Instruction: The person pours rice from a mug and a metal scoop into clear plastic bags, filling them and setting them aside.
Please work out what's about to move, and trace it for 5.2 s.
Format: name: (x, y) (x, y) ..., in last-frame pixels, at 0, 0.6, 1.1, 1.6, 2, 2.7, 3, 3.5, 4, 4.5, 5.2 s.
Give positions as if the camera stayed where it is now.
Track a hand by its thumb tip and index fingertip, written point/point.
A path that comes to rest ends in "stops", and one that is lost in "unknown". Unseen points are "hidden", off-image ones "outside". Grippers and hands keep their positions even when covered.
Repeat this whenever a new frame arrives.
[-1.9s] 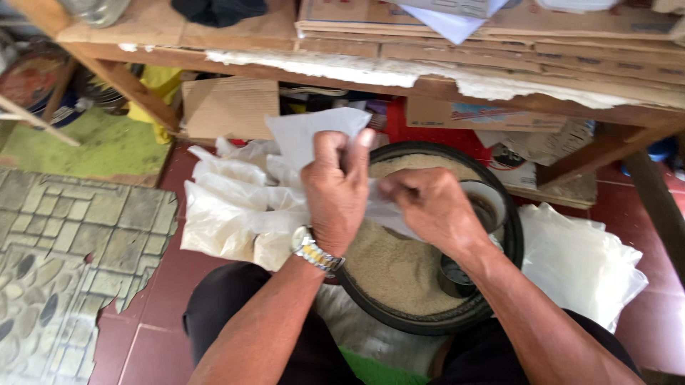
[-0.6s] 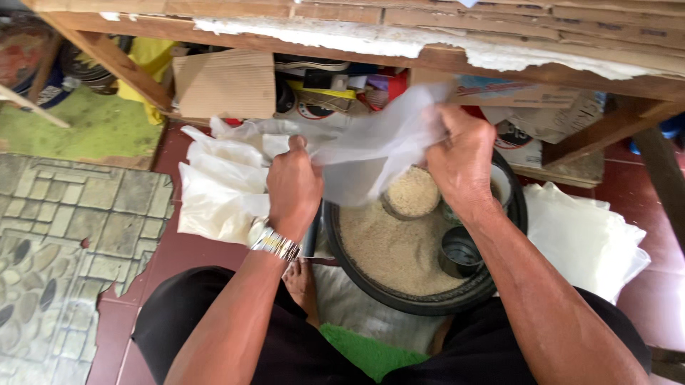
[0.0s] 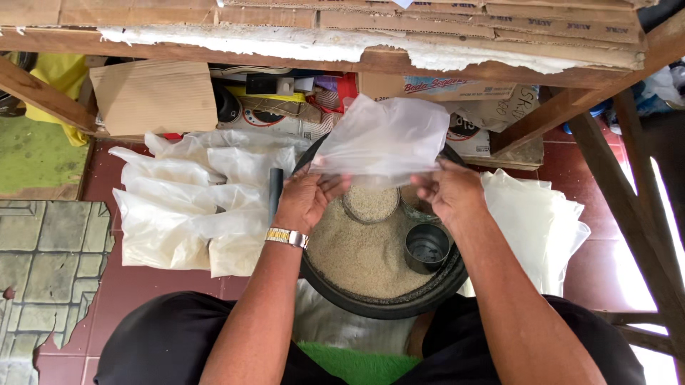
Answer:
clear plastic bag: (383, 139) (396, 149) (390, 141) (372, 145) (377, 158) (391, 151) (398, 147) (394, 207) (384, 225) (377, 206) (356, 182)
large metal measuring cup: (371, 203) (371, 203) (371, 203) (371, 203) (371, 203) (365, 204) (374, 211) (405, 346) (427, 381) (397, 299) (376, 229)
left hand: (326, 166)/(327, 165) (341, 186)/(340, 175) (342, 192)/(344, 182) (322, 205)/(327, 202) (320, 216)/(325, 210) (329, 204)/(331, 199) (333, 198)/(340, 198) (370, 281)/(387, 269) (411, 321)/(395, 286) (420, 276)/(406, 236) (387, 227)/(383, 211)
right hand: (429, 173)/(438, 163) (410, 199)/(400, 186) (393, 192)/(395, 164) (391, 205)/(384, 191) (387, 240)/(379, 236) (342, 233)/(382, 203) (349, 241)/(385, 208) (395, 324)/(410, 262) (413, 322)/(409, 263) (420, 265)/(410, 204) (371, 216)/(385, 162)

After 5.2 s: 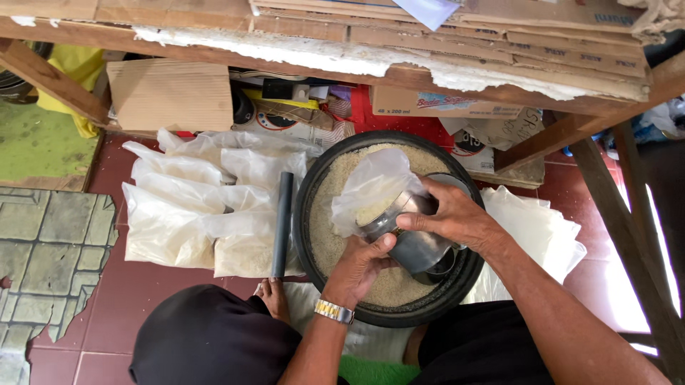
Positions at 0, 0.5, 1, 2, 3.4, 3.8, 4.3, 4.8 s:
clear plastic bag: (371, 187) (364, 188) (365, 178) (346, 178) (365, 183) (356, 193) (355, 187) (355, 207)
large metal measuring cup: (407, 230) (395, 221) (400, 213) (385, 206) (399, 201) (397, 206) (394, 202) (400, 185)
left hand: (401, 232)/(395, 216) (395, 223)/(389, 209) (378, 217)/(380, 201) (368, 226)/(369, 214) (398, 242)/(399, 238) (375, 242)/(382, 242) (343, 193)/(349, 197) (355, 145)/(361, 151)
right hand: (387, 220)/(400, 170) (388, 202)/(410, 186) (390, 191)/(419, 187) (374, 190)/(404, 182) (393, 184)/(423, 183) (397, 189)/(417, 191) (386, 189)/(419, 180) (391, 178)/(422, 162)

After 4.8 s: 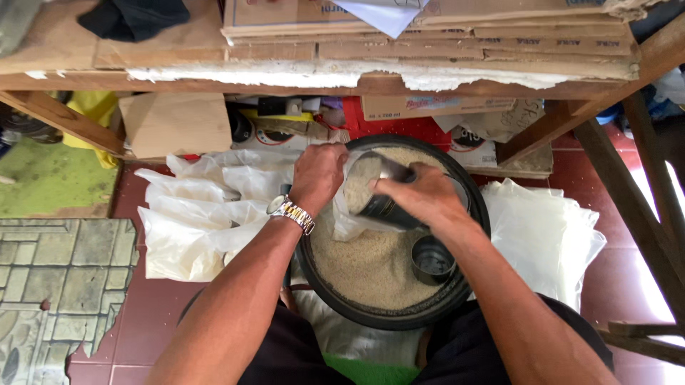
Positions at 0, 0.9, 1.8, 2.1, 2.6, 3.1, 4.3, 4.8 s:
clear plastic bag: (349, 214) (352, 198) (359, 197) (361, 197) (359, 198) (354, 195) stops
large metal measuring cup: (385, 190) (405, 165) (412, 148) (416, 145) (409, 140) (402, 135) (393, 122) (390, 120)
left hand: (343, 154)/(351, 159) (332, 148)/(337, 145) (332, 172)/(362, 143) (333, 173)/(365, 144) (327, 175)/(360, 144) (316, 172)/(351, 137) stops
right hand: (369, 185)/(406, 166) (389, 164)/(437, 125) (391, 167)/(435, 114) (390, 173)/(434, 117) (387, 170)/(424, 109) (381, 173)/(415, 107) (370, 171)/(408, 102) (366, 167)/(405, 100)

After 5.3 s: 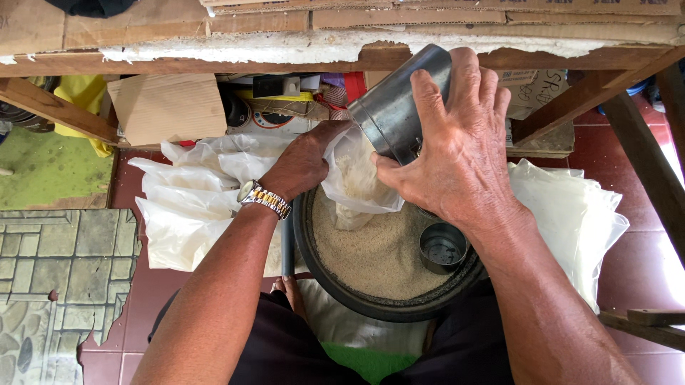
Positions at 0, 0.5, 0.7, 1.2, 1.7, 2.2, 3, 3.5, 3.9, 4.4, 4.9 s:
clear plastic bag: (355, 182) (356, 185) (357, 181) (355, 183) (354, 183) (357, 181) (346, 182) (367, 176) stops
large metal measuring cup: (400, 105) (391, 104) (395, 108) (383, 106) (385, 105) (393, 102) (384, 181) (378, 258) (370, 263) (379, 262) (387, 261)
right hand: (378, 157)/(420, 79) (372, 152)/(411, 79) (378, 158)/(414, 86) (361, 152)/(402, 85) (356, 154)/(401, 85) (374, 156)/(403, 84) (374, 222)/(407, 166) (383, 261)/(411, 237) (382, 265)/(396, 241) (405, 264)/(405, 245) (382, 257)/(414, 228)

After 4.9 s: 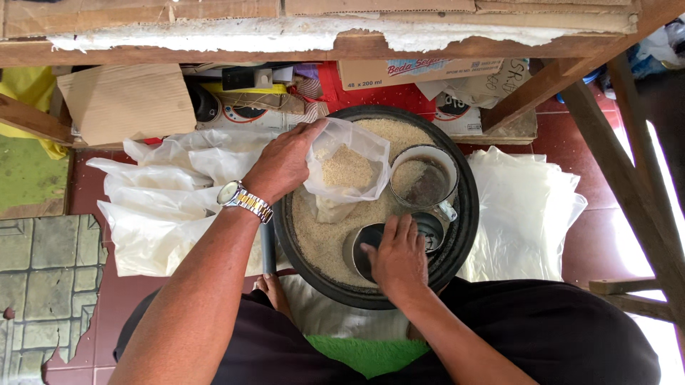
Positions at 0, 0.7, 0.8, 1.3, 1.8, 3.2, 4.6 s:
clear plastic bag: (347, 168) (345, 167) (346, 166) (346, 167) (346, 163) (341, 155) (336, 142)
left hand: (299, 160)/(327, 123) (297, 157)/(327, 120) (299, 159)/(328, 120) (300, 159)/(327, 121) (311, 164)/(305, 106) (258, 126)/(270, 130) (243, 140)/(255, 136)
right hand: (364, 249)/(394, 218) (396, 221)/(395, 204) (393, 223)/(392, 207) (384, 218)/(388, 202) (388, 141)/(391, 131) (425, 123)/(418, 147) (427, 99)/(416, 125)

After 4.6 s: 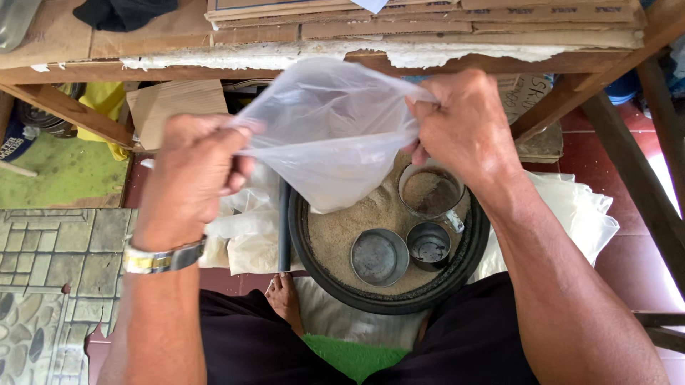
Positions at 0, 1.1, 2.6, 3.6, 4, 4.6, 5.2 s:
clear plastic bag: (332, 139) (405, 178) (408, 173) (403, 185) (405, 171) (393, 168) (388, 167)
left hand: (253, 135)/(265, 132) (301, 177)/(327, 195) (351, 196)/(361, 159) (271, 173)/(303, 191) (275, 163)/(299, 185) (334, 220)/(301, 159) (322, 208)/(336, 205)
right hand: (414, 104)/(404, 126) (519, 130)/(511, 180) (470, 139)/(468, 122) (477, 159)/(474, 149) (453, 203)/(443, 172) (453, 179)/(447, 161) (456, 176)/(449, 171)

